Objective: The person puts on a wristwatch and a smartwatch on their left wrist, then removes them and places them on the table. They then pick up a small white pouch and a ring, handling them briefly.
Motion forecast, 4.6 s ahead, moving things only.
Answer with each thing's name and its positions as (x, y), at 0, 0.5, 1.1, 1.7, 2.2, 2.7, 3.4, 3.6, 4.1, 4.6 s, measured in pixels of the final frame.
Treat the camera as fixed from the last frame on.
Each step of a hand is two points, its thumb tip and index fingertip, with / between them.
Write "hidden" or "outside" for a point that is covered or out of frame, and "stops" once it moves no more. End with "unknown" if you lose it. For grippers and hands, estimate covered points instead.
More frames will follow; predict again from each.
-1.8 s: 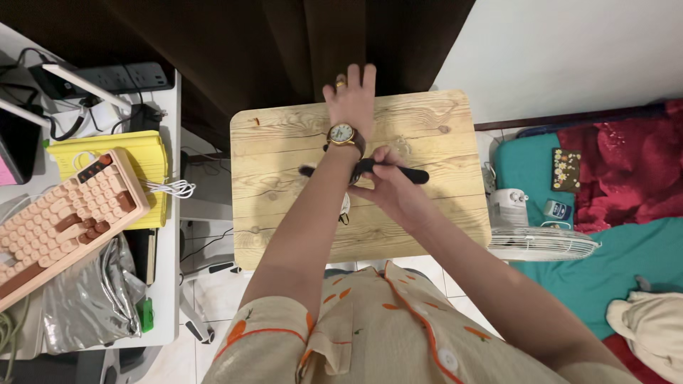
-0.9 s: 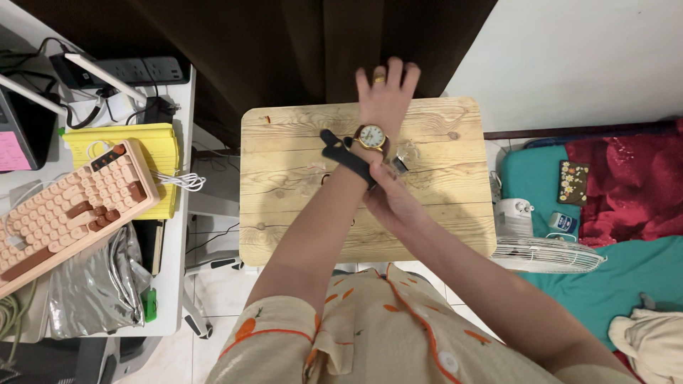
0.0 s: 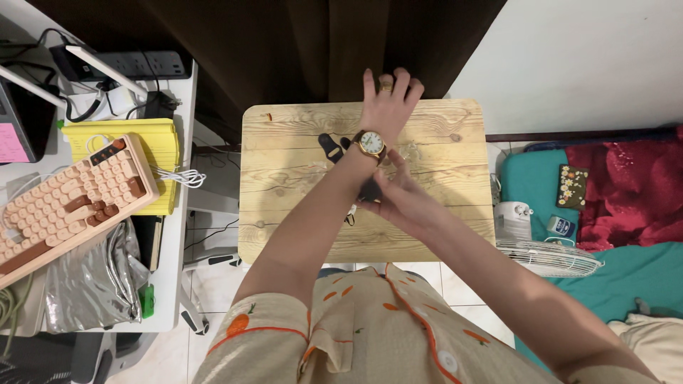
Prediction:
black smartwatch: (368, 189) (371, 175) (401, 177) (421, 150) (411, 156) (395, 169) (377, 175) (378, 177) (383, 184) (395, 197)
left hand: (400, 95)/(409, 78) (401, 93)/(409, 78) (391, 105)/(396, 88) (366, 120)/(374, 134) (392, 138)/(393, 128) (377, 161)/(385, 147) (356, 162)/(362, 155) (355, 167)/(359, 160) (364, 172)/(366, 167) (411, 138)/(417, 122)
right hand: (380, 170)/(387, 149) (389, 162)/(366, 165) (405, 154)/(409, 168) (441, 132)/(437, 150) (436, 142)/(406, 147) (409, 159)/(403, 162) (397, 175)/(394, 174) (402, 177)/(399, 177) (408, 190)/(404, 183) (415, 206)/(410, 201)

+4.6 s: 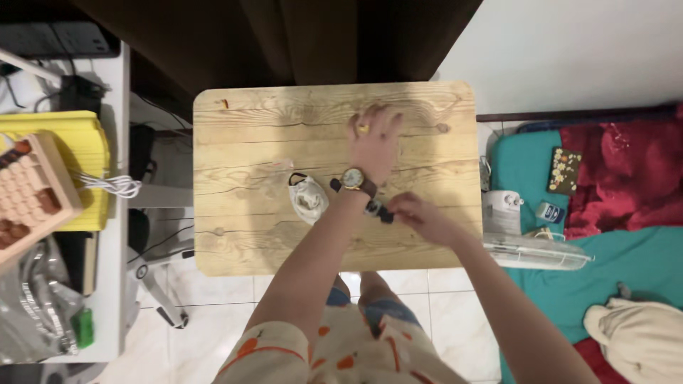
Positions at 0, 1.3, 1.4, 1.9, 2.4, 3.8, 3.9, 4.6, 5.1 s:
left hand: (392, 136)/(398, 116) (453, 171)/(457, 169) (454, 168)/(456, 168) (456, 181)/(463, 169) (445, 166)/(451, 162) (443, 169)/(447, 161) (445, 173)/(450, 159) (441, 166)/(446, 159) (440, 154)/(441, 158)
right hand: (398, 218)/(392, 211) (386, 215)/(388, 208) (386, 208)/(387, 200) (372, 203)/(343, 161) (373, 218)/(355, 202) (381, 208)/(376, 199) (378, 205)/(372, 196) (374, 202)/(371, 196) (368, 205)/(361, 194)

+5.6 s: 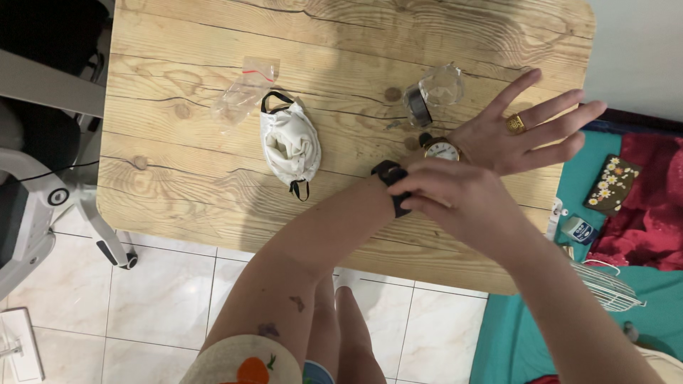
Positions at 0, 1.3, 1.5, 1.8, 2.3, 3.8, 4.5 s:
black smartwatch: (394, 187) (392, 188) (395, 185) (392, 188) (389, 189) (392, 205) (372, 201)
left hand: (538, 144)/(577, 138) (540, 159)/(581, 132) (524, 176)/(568, 135) (527, 185)/(567, 134) (531, 171)/(569, 137) (526, 145)/(546, 144) (603, 119)/(596, 113)
right hand: (405, 208)/(397, 187) (402, 193)/(393, 183) (399, 189)/(391, 175) (404, 194)/(392, 179) (400, 197)/(389, 169) (385, 203)/(374, 183) (360, 256)/(357, 200)

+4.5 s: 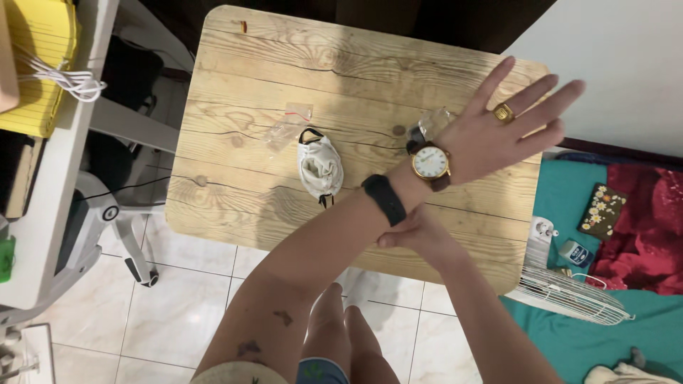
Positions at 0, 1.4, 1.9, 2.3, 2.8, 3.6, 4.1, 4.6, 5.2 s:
black smartwatch: (384, 199) (280, 208) (255, 202) (283, 185) (320, 166) (318, 151) (282, 164) (334, 193) (480, 137)
left hand: (537, 133)/(531, 129) (424, 143)/(428, 138) (397, 140)/(415, 120) (437, 97)/(459, 98) (466, 92)/(469, 90) (501, 61)/(492, 66) (449, 56)/(457, 52) (441, 55)/(461, 46) (390, 88)/(416, 72)
right hand: (376, 244)/(372, 204) (458, 225)/(472, 183) (469, 177)/(480, 148) (449, 173)/(456, 153) (382, 208)/(386, 183) (314, 209)/(345, 144) (271, 217)/(291, 180) (343, 202)/(334, 203) (523, 135)/(513, 112)

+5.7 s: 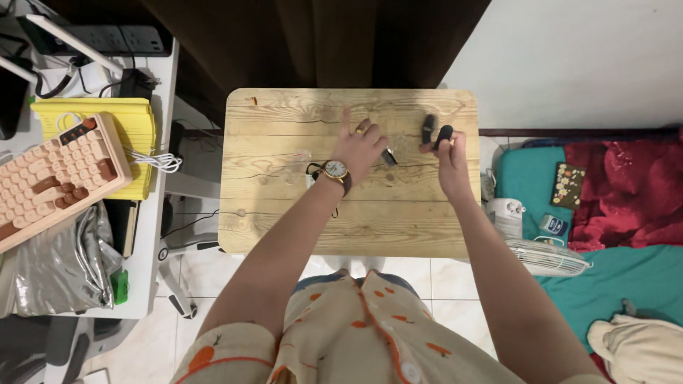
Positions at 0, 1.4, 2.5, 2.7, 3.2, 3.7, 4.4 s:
black smartwatch: (435, 134) (433, 148) (432, 154) (432, 154) (436, 151) (441, 149) (422, 152)
left hand: (367, 153)/(381, 141) (367, 162)/(379, 147) (378, 161)/(388, 151) (398, 160)/(406, 139) (440, 135)/(445, 98) (444, 129)/(444, 125) (414, 157)/(420, 144)
right hand: (443, 139)/(440, 138) (426, 170)/(431, 163) (450, 188)/(443, 174) (448, 193)/(442, 174) (429, 188)/(425, 166) (454, 156)/(448, 155) (435, 148)/(429, 155)

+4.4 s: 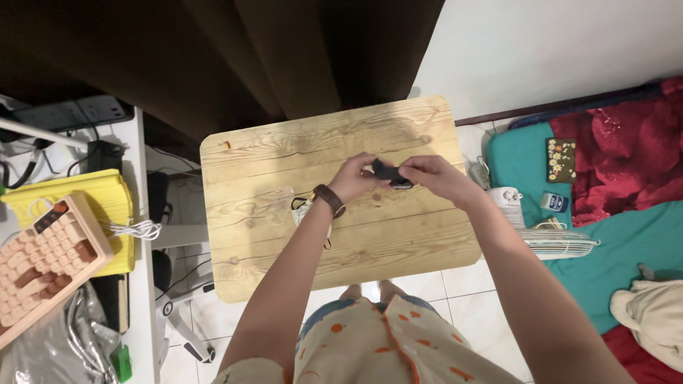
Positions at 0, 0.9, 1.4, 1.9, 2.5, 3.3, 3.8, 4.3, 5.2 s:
black smartwatch: (393, 176) (381, 183) (373, 198) (377, 198) (373, 196) (359, 196) (351, 190) (335, 207) (344, 221)
small white pouch with black loops: (304, 215) (304, 215) (304, 215) (304, 215) (304, 215) (304, 215) (304, 215) (329, 222) hidden
left hand: (386, 182)/(390, 167) (355, 178)/(359, 185) (365, 192)/(370, 197) (374, 188)/(376, 196) (367, 194)/(372, 198) (361, 208)/(356, 186) (296, 214)/(280, 206) (316, 213)/(308, 210) (337, 206)/(334, 207)
right hand: (404, 172)/(400, 178) (397, 169)/(395, 179) (380, 196)/(382, 195) (382, 194)/(380, 193) (371, 190)/(376, 196) (363, 199)/(369, 200) (367, 183)/(363, 191) (354, 199)/(347, 210) (346, 214)/(352, 217)

